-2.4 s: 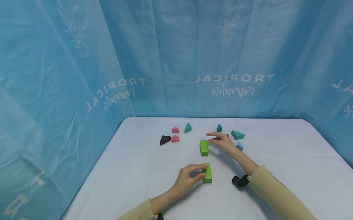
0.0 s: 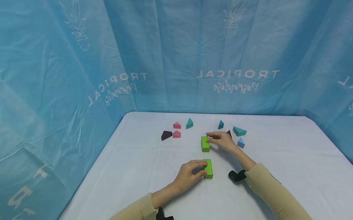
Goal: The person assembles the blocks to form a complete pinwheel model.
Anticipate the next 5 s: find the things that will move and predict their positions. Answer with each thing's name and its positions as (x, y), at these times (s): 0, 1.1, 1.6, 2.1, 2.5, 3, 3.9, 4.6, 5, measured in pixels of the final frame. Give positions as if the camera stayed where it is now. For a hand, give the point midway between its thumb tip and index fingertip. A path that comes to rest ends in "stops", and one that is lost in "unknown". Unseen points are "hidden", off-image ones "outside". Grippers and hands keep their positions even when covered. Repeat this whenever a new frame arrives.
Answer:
light blue triangular block: (241, 143) (241, 143) (241, 143) (241, 143) (241, 143) (241, 143) (241, 142) (243, 138) (239, 128)
left hand: (203, 167) (204, 162) (204, 161) (204, 161) (203, 157) stops
right hand: (203, 137) (204, 142) (204, 144) (204, 145) (206, 142) (239, 130) (236, 139) (240, 135) (236, 126)

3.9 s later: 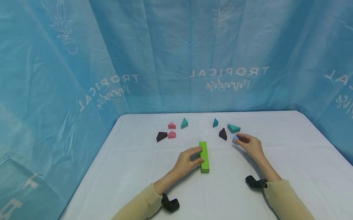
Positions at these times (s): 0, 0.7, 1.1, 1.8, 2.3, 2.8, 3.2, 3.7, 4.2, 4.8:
light blue triangular block: (236, 139) (237, 136) (233, 126) (203, 127) (201, 135) (201, 135) (201, 138) stops
right hand: (231, 137) (234, 133) (229, 124) (201, 126) (198, 133) (197, 133) (197, 137) (196, 137) (206, 123) (233, 118)

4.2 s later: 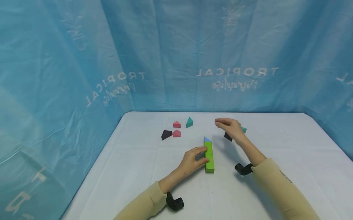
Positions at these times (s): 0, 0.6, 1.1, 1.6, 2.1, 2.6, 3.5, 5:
large teal triangular block: (244, 130) (244, 130) (244, 130) (239, 129) (237, 121) (221, 125) (211, 131) (210, 139)
right hand: (212, 122) (239, 119) (236, 125) (233, 127) (231, 120) (217, 124) (206, 130) (206, 135)

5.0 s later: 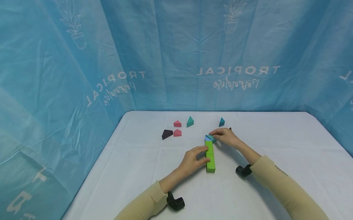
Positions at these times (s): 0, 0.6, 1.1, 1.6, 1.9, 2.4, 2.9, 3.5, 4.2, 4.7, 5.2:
small teal triangular block: (222, 122) (222, 122) (222, 122) (222, 122) (222, 122) (222, 123) (221, 122) (211, 123) (209, 132) stops
right hand: (207, 135) (207, 134) (219, 112) (219, 117) (219, 119) (218, 120) (218, 118) (209, 119) (206, 129) (206, 128) (204, 131)

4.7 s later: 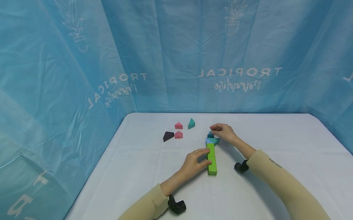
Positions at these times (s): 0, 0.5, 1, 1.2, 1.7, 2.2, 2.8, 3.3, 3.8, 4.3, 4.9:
dark brown trapezoid block: (232, 136) (232, 136) (232, 136) (232, 136) (232, 136) (233, 135) (234, 134) (234, 134) (233, 134) (224, 124) (208, 128)
right hand: (207, 130) (205, 133) (213, 120) (224, 117) (229, 126) (228, 133) (228, 132) (229, 132) (232, 130) (222, 121) (205, 125)

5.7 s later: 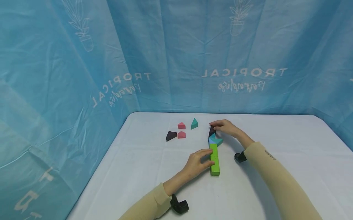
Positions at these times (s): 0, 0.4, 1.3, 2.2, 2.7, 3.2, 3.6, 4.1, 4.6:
right hand: (208, 126) (206, 127) (207, 124) (210, 151) stops

